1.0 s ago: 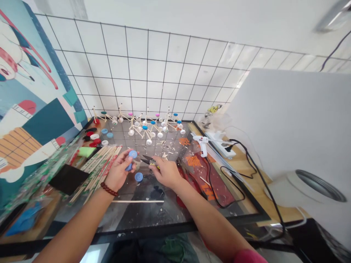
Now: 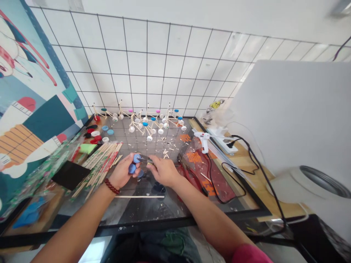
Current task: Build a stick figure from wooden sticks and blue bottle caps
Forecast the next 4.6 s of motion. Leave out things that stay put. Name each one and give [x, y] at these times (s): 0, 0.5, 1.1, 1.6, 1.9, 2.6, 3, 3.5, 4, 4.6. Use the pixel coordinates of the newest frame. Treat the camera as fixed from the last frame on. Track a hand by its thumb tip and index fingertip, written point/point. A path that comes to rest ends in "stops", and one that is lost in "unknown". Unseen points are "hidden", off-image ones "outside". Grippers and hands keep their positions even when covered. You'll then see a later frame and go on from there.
left hand: [136, 153]/[140, 158] [137, 156]/[142, 153] [138, 157]/[139, 149] [138, 156]/[141, 150] [139, 157]/[140, 149] [142, 160]/[135, 154] [142, 161]/[135, 155] [143, 159]/[135, 154] [142, 158]/[134, 153] [142, 159]/[138, 152]
right hand: [148, 166]/[146, 156] [148, 165]/[146, 156] [148, 164]/[147, 157] [149, 164]/[148, 157] [149, 164]/[148, 157] [146, 165]/[145, 161] stops

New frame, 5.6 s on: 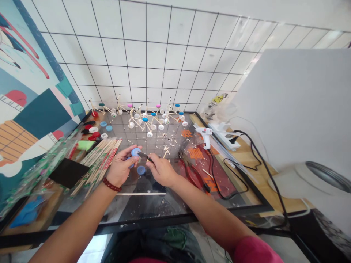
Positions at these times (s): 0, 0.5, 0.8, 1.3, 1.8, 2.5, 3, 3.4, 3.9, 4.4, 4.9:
small pliers with green and yellow handles: [148, 158] [148, 158] [149, 157] [149, 157] [149, 159] [156, 159] [159, 153] [155, 157] [152, 162] [152, 159] [154, 159]
blue bottle cap: [135, 152] [136, 153] [135, 152] [137, 151] [138, 155] [114, 154] hidden hidden hidden hidden [114, 157]
blue bottle cap: hidden hidden [132, 164] [133, 164] [133, 165] [119, 166] [129, 164] stops
blue bottle cap: [141, 169] [141, 169] [141, 169] [141, 169] [141, 169] [141, 169] [141, 169] [141, 169] [141, 169] [141, 169] [120, 155]
left hand: [140, 157]/[137, 147] [141, 157]/[137, 148] [137, 153]/[140, 149] [138, 153]/[142, 148] [135, 151]/[142, 156] [120, 145]/[118, 142] [124, 150]/[125, 149] [124, 155]/[129, 156] [138, 155]/[139, 155] [138, 162]/[137, 157] [123, 158]/[123, 154]
right hand: [146, 163]/[144, 159] [145, 162]/[143, 160] [146, 161]/[144, 160] [146, 163]/[144, 159] [146, 161]/[144, 162] [161, 157]/[157, 158] [161, 156]/[157, 155] [154, 160]/[150, 158] [150, 164]/[144, 161] [155, 161]/[154, 159] [143, 179]/[147, 175]

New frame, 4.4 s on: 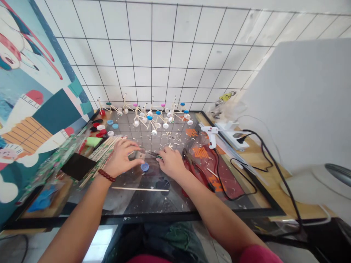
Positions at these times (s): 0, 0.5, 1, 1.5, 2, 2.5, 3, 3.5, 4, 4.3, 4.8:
small pliers with green and yellow handles: [155, 156] [157, 156] [160, 156] [160, 156] [160, 156] [158, 157] [179, 144] stops
blue bottle cap: [145, 167] [124, 151] stops
long wooden stick: [140, 189] [140, 189] [143, 177] stops
left hand: [142, 159]/[141, 153] [128, 155]/[128, 150] [126, 157]/[127, 146] [129, 153]/[131, 157] [129, 153]/[132, 158] [129, 153]/[132, 157] [141, 151]/[145, 153] [154, 154]/[153, 150] [152, 157]/[152, 161] [152, 160]/[152, 165] [153, 150]/[150, 157]
right hand: [159, 159]/[157, 156] [147, 175]/[150, 172] [148, 181]/[150, 180] [166, 147]/[160, 147] [164, 150]/[161, 151] [160, 160]/[162, 158] [178, 147]/[180, 148] [153, 152]/[149, 155] [155, 157]/[152, 159] [153, 161]/[155, 167] [155, 151]/[153, 165]

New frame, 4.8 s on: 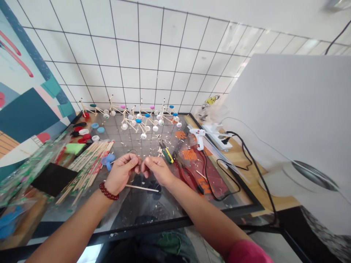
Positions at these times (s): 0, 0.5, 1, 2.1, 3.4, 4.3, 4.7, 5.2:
bunch of short wooden sticks: hidden hidden hidden [151, 160] [139, 173] [139, 168] [140, 155] [137, 161]
left hand: [141, 157]/[139, 164] [113, 143]/[117, 152] [110, 149]/[107, 151] unknown
right hand: [143, 158]/[142, 172] [132, 188]/[139, 180] [133, 186]/[137, 186] [156, 160]/[148, 156] [143, 173]/[142, 175] [143, 169]/[141, 172] [139, 157]/[143, 160] [139, 164]/[136, 164]

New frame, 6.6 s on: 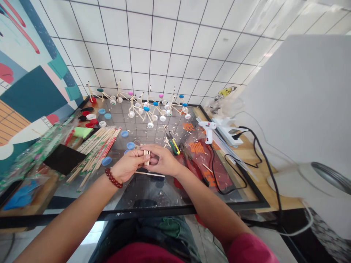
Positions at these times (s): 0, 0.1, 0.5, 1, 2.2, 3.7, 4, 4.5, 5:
bunch of short wooden sticks: [146, 156] [147, 156] [146, 155] [147, 154] [164, 138] [146, 155] [140, 152] [130, 143] [128, 141]
left hand: [156, 158]/[152, 161] [155, 156]/[152, 159] [154, 157]/[149, 158] [155, 158]/[149, 159] [127, 139]/[131, 138] [146, 149]/[145, 151] [145, 151]/[142, 153] [136, 144]/[133, 147] [135, 142]/[135, 145]
right hand: [145, 165]/[137, 150] [146, 164]/[138, 149] [143, 164]/[137, 148] [144, 163]/[138, 149] [155, 140]/[158, 133] [140, 164]/[137, 148] [139, 165]/[137, 143] [135, 158]/[137, 149] [142, 157]/[141, 156]

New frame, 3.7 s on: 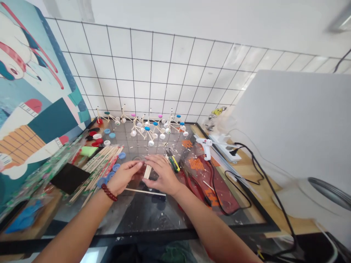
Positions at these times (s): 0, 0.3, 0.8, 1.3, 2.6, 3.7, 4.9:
long wooden stick: [140, 191] [140, 191] [140, 191] [140, 191] [151, 166] [148, 164] [148, 164]
bunch of short wooden sticks: [148, 172] [142, 169] [133, 161] [131, 158] [140, 167] [147, 173] [147, 174]
left hand: [148, 166]/[146, 168] [147, 168]/[144, 170] [139, 161]/[136, 164] [138, 159]/[138, 162] [148, 170]/[147, 168] [153, 173]/[151, 175] [151, 170]/[145, 174]
right hand: [142, 181]/[139, 165] [140, 182]/[140, 160] [137, 175]/[139, 166] [144, 174]/[142, 174] [149, 179]/[142, 157] [142, 184]/[140, 164] [143, 183]/[140, 168]

